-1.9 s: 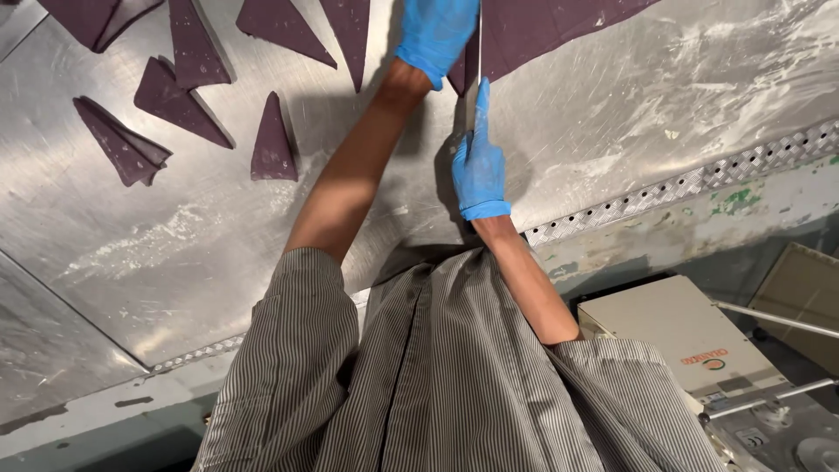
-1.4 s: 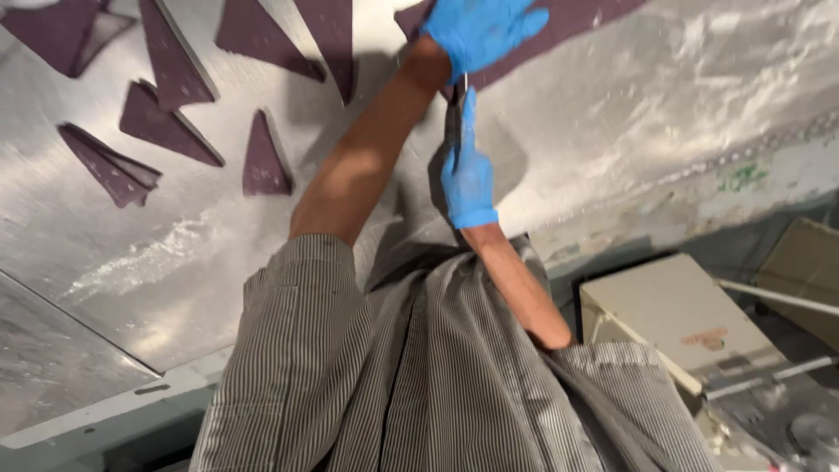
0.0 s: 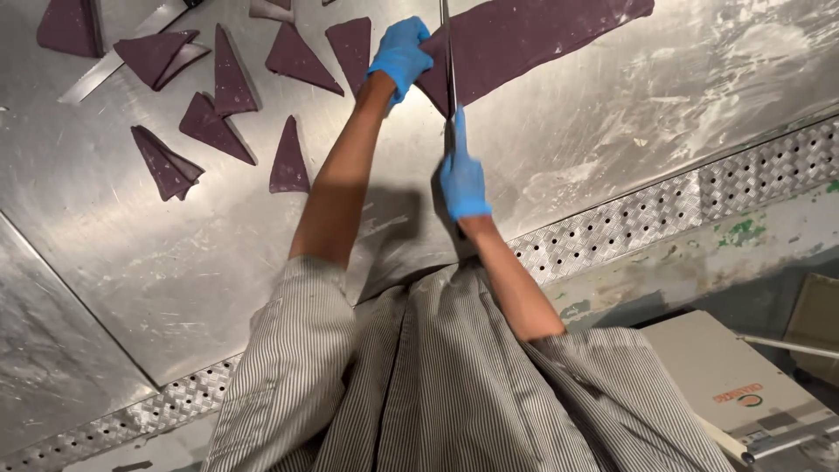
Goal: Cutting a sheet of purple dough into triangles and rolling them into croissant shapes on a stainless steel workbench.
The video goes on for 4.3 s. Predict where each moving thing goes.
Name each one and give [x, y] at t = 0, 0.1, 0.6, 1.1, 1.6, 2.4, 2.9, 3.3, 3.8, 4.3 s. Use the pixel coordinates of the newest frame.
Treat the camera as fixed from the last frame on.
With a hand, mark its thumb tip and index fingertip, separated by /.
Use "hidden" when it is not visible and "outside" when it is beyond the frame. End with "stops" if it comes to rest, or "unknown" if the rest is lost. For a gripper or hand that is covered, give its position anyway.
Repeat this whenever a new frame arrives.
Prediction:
large kitchen knife: [451, 79] [449, 90] [559, 105] [725, 78] [544, 77] [515, 85] [518, 82] [528, 96] [529, 100] [514, 76]
purple dough triangle: [434, 76] [428, 66] [446, 23] outside outside stops
left hand: [426, 57]/[422, 38] [422, 59]/[416, 39] [434, 20]/outside outside [491, 122]/[479, 85] [475, 117]/[476, 110] [488, 115]/[479, 109] [602, 22]/outside [606, 9]/outside [494, 74]/[456, 59]
right hand: [452, 148]/[465, 103] [454, 163]/[467, 120] [550, 176]/[570, 136] [690, 152]/[730, 110] [579, 139]/[584, 96] [549, 151]/[551, 110] [554, 152]/[551, 111] [550, 150]/[551, 107] [558, 154]/[551, 112] [546, 144]/[545, 97]

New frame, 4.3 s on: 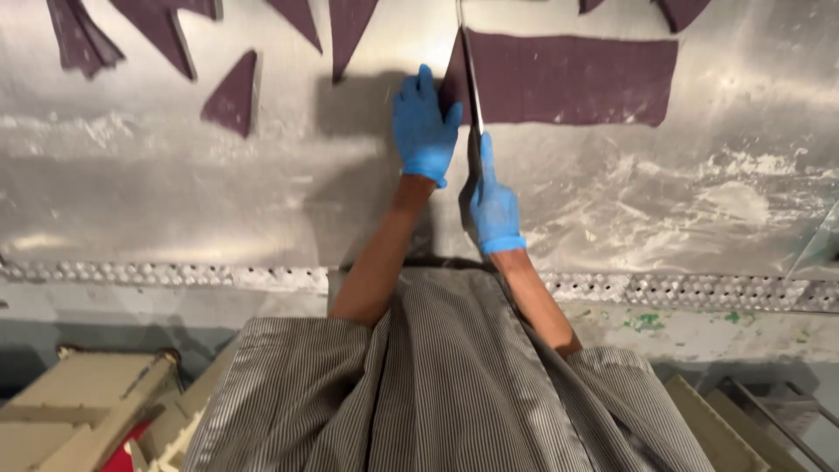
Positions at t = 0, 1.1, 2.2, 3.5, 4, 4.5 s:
large kitchen knife: [473, 102] [478, 150] [463, 132] [601, 266] [649, 251] [631, 154]
purple dough triangle: [455, 79] [447, 99] [436, 107] [827, 142] outside outside
left hand: [455, 91]/[422, 56] [443, 86]/[447, 91] [439, 92]/[428, 93] [786, 118]/[779, 98] [633, 170]/[653, 147] [538, 31]/outside
right hand: [478, 183]/[493, 138] [488, 217]/[500, 178] [473, 208]/[484, 165] [572, 325]/[602, 303] [609, 304]/[640, 287] [593, 218]/[641, 192]

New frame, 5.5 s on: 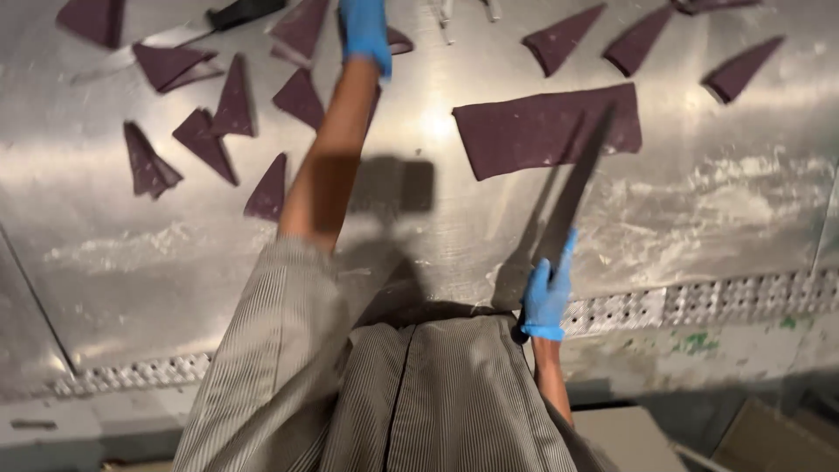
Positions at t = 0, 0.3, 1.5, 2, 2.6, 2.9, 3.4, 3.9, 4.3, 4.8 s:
large kitchen knife: [574, 194] [510, 159] [497, 164] [499, 161] [494, 163] [484, 131] [491, 154] [504, 199] [578, 195] [540, 155]
purple dough triangle: [395, 41] hidden hidden hidden hidden hidden hidden outside stops
purple dough triangle: hidden hidden hidden hidden hidden [473, 141] [476, 133] [480, 109] [451, 133] [451, 133]
left hand: [396, 10]/outside [469, 120]/[467, 99] [557, 107]/[572, 70] [568, 120]/[584, 74] [576, 114]/[596, 80] [486, 100]/[475, 58] [472, 128]/[471, 107] [484, 132]/[480, 99] [468, 130]/[457, 92] [508, 191]/[506, 163]
right hand: [543, 260]/[576, 229] [498, 224]/[522, 190] [487, 212]/[506, 174] [480, 205]/[509, 165] [480, 206]/[505, 168] [472, 204]/[494, 161] [478, 217]/[498, 179] [495, 259]/[517, 233] [553, 255]/[584, 230] [554, 212]/[564, 179]

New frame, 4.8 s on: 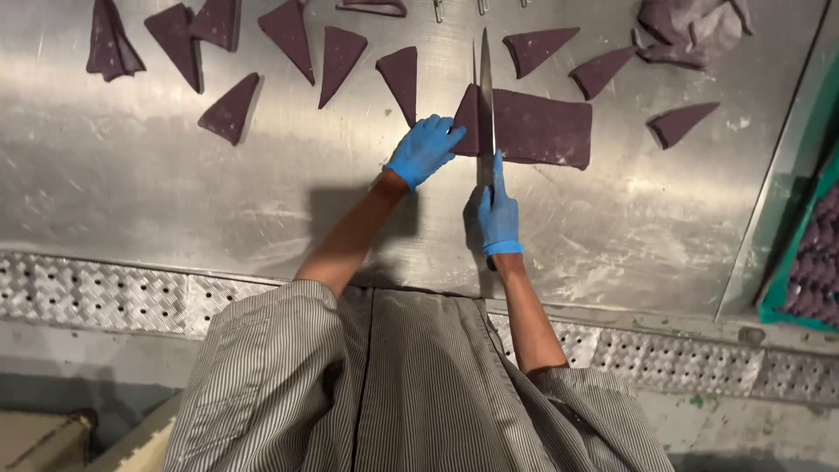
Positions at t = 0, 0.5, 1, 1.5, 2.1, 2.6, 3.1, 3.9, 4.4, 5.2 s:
large kitchen knife: [486, 128] [490, 124] [504, 140] [506, 138] [493, 128] [486, 211] [540, 226] [605, 276] [632, 285] [506, 143]
purple dough triangle: hidden hidden hidden hidden [477, 115] [452, 146] [444, 182] [435, 184] stops
purple dough triangle: [535, 49] [535, 49] [535, 49] [535, 49] [535, 49] [535, 49] [535, 49] [594, 98] [696, 171] [696, 171]
left hand: [449, 159]/[455, 128] [449, 154]/[459, 142] [560, 104]/[571, 64] [572, 105]/[590, 59] [476, 135]/[463, 120] [460, 149]/[464, 142] [452, 206]/[438, 162] [604, 106]/[608, 91] [656, 153]/[656, 136] [486, 127]/[491, 113]
right hand: [486, 191]/[502, 157] [493, 186]/[508, 150] [496, 189]/[515, 148] [499, 191]/[514, 150] [491, 188]/[508, 147] [490, 273]/[504, 238] [510, 283]/[540, 262] [568, 312]/[596, 302] [590, 320]/[620, 308] [480, 200]/[514, 170]

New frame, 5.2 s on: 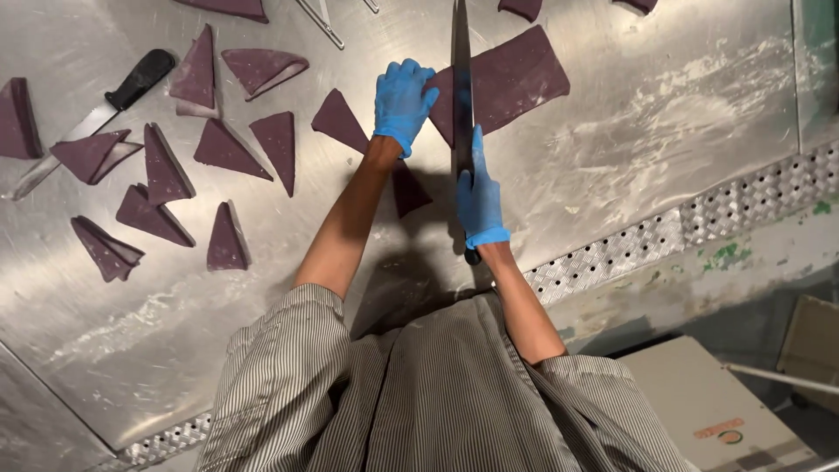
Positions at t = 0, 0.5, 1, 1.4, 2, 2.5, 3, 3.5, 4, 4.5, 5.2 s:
large kitchen knife: [461, 105] [454, 104] [451, 100] [452, 110] [447, 96] [451, 126] [496, 200] [571, 124] [567, 92] stops
purple dough triangle: hidden hidden hidden hidden hidden [443, 111] [451, 113] [477, 91] stops
left hand: [436, 93]/[432, 75] [433, 89]/[427, 71] [432, 80]/[420, 53] [529, 48]/outside [443, 68]/[432, 34] [426, 94]/[429, 82] [444, 115]/[441, 86] [523, 166]/[524, 127] [540, 134]/[543, 135] [533, 140]/[539, 146] [573, 116]/[569, 120]
right hand: [469, 174]/[484, 129] [461, 170]/[471, 125] [461, 171]/[468, 127] [452, 159]/[462, 110] [445, 159]/[461, 117] [455, 186]/[467, 148] [501, 264]/[518, 234] [581, 191]/[597, 153] [598, 149]/[601, 110] [607, 150]/[611, 110] [606, 154]/[608, 114]

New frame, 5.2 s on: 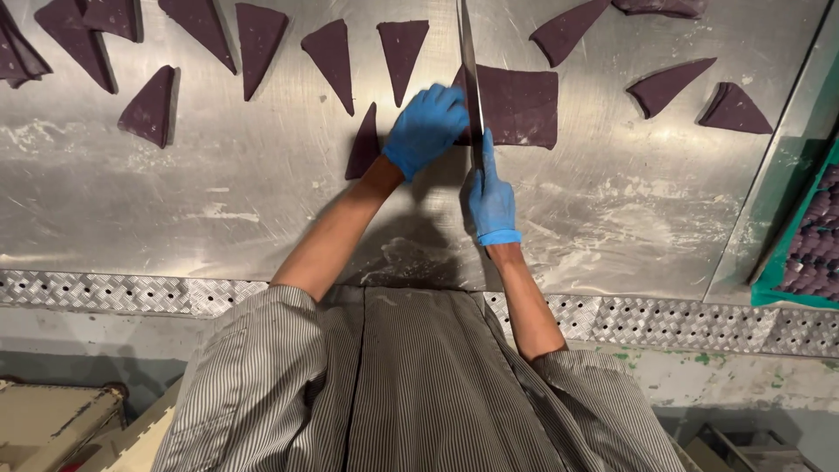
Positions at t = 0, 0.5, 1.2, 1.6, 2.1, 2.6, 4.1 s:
large kitchen knife: [472, 98] [481, 118] [460, 118] [458, 86] [490, 215] [472, 102] [554, 271]
purple dough triangle: hidden hidden [449, 100] [449, 94] [482, 34] outside outside
left hand: [462, 116]/[456, 117] [558, 78]/[581, 21] [446, 128]/[429, 101] [445, 123]/[437, 106] [472, 54]/outside [440, 67]/[451, 36] [554, 119]/[555, 99]
right hand: [478, 172]/[491, 134] [475, 176]/[490, 136] [460, 191]/[475, 149] [462, 149]/[473, 106] [480, 275]/[500, 248] [447, 168]/[479, 134] [498, 301]/[535, 297]

